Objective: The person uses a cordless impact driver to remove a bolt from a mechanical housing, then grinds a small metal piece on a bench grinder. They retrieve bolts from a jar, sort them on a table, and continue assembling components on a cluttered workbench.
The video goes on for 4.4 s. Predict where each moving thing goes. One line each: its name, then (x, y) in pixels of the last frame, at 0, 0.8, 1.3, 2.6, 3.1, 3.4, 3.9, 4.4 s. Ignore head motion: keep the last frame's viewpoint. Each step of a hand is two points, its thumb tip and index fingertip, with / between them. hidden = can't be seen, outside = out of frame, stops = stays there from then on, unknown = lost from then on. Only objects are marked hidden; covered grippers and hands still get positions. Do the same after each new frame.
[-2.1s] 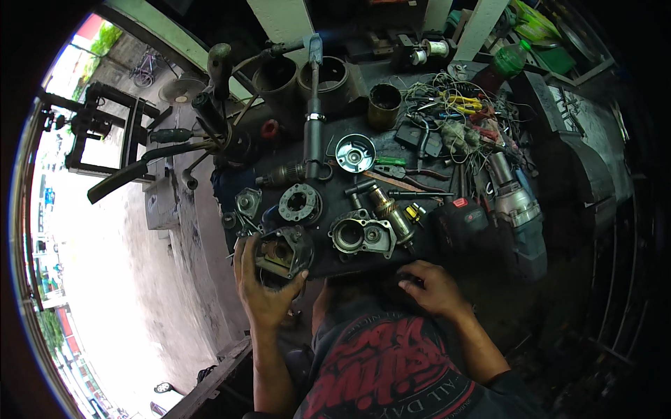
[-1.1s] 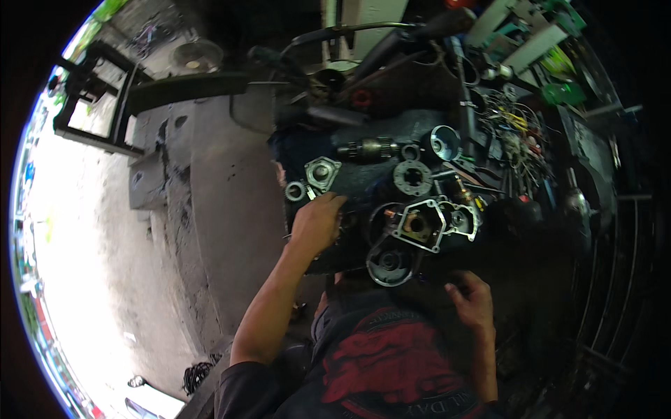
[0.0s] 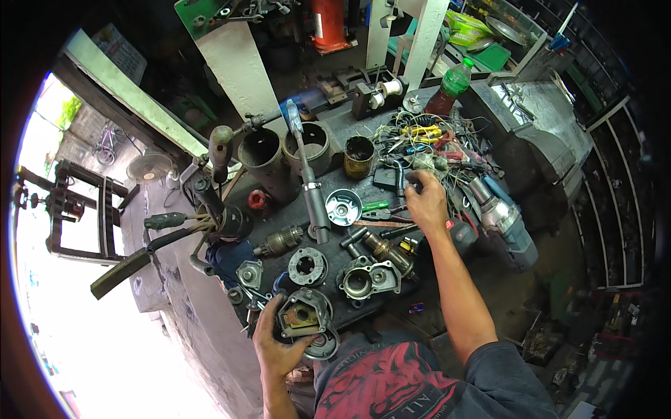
starter motor housing with copper terminal: (306, 321) (307, 322) (307, 322) (308, 324) (323, 324) (335, 323) (354, 316) (359, 316)
black air blow gun with coiled hose: (399, 174) (410, 189) (402, 132) (397, 163) (386, 239) (390, 271) (383, 274) (385, 277)
left hand: (316, 336)/(278, 296) (273, 324)/(271, 315) (303, 344)/(277, 307) (326, 335)/(299, 291) (337, 334)/(309, 287) (343, 333)/(317, 288) (361, 318)/(323, 285) (367, 318)/(330, 284)
right hand: (407, 187)/(408, 179) (411, 164)/(409, 171) (403, 128)/(403, 126) (415, 154)/(405, 153) (392, 228)/(386, 215) (391, 255)/(397, 249) (385, 266)/(389, 252) (388, 272)/(395, 259)

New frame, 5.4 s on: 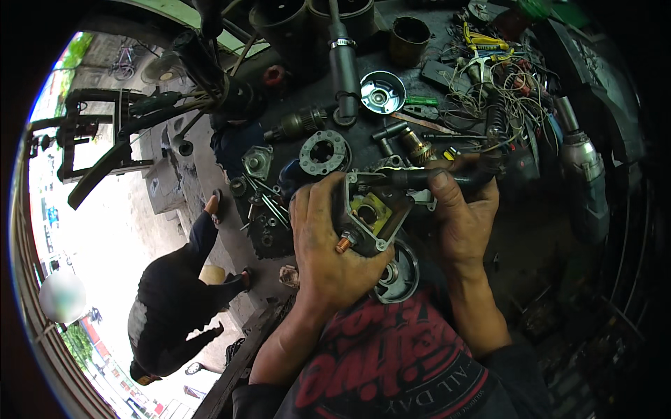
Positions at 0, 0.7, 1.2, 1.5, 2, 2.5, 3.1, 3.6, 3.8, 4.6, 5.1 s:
starter motor housing with copper terminal: (375, 226) (377, 223) (375, 220) (375, 221) (371, 227) (366, 230) (333, 230) (305, 223) (306, 222) (316, 214) (311, 214)
black air blow gun with coiled hose: (425, 179) (424, 180) (430, 174) (425, 175) (421, 174) (418, 178) (462, 138) (460, 78) (455, 95) hidden hidden
left hand: (379, 235)/(342, 177) (381, 232)/(344, 174) (378, 232)/(342, 173) (376, 236)/(343, 175) (373, 236)/(339, 177) (369, 237)/(329, 181) (344, 229)/(291, 193) (330, 215)/(261, 207) (340, 237)/(265, 204) (323, 241)/(275, 200) (216, 225)/(199, 205)
right hand: (433, 176)/(453, 157) (431, 177)/(454, 156) (432, 172)/(453, 153) (426, 170)/(450, 151) (421, 165)/(438, 152) (415, 164)/(432, 152) (471, 121)/(472, 123) (476, 87)/(462, 83) (473, 102)/(461, 99) (448, 153)/(446, 146) (376, 93)/(388, 71)

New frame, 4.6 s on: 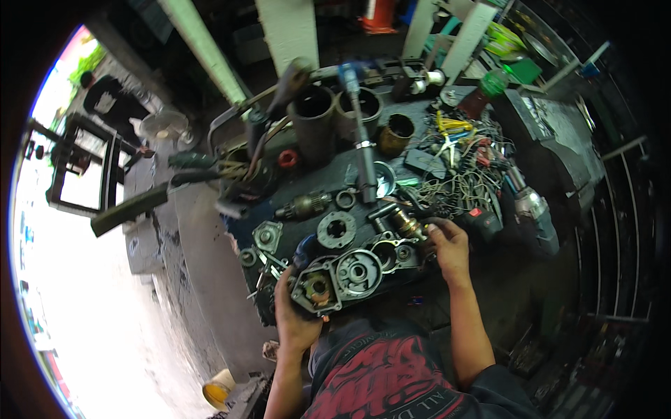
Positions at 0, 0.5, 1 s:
left hand: (331, 308)/(289, 273) (233, 291)/(216, 271) (239, 312)/(222, 300)
right hand: (430, 227)/(427, 222) (374, 182)/(383, 164) (361, 145)/(356, 125)

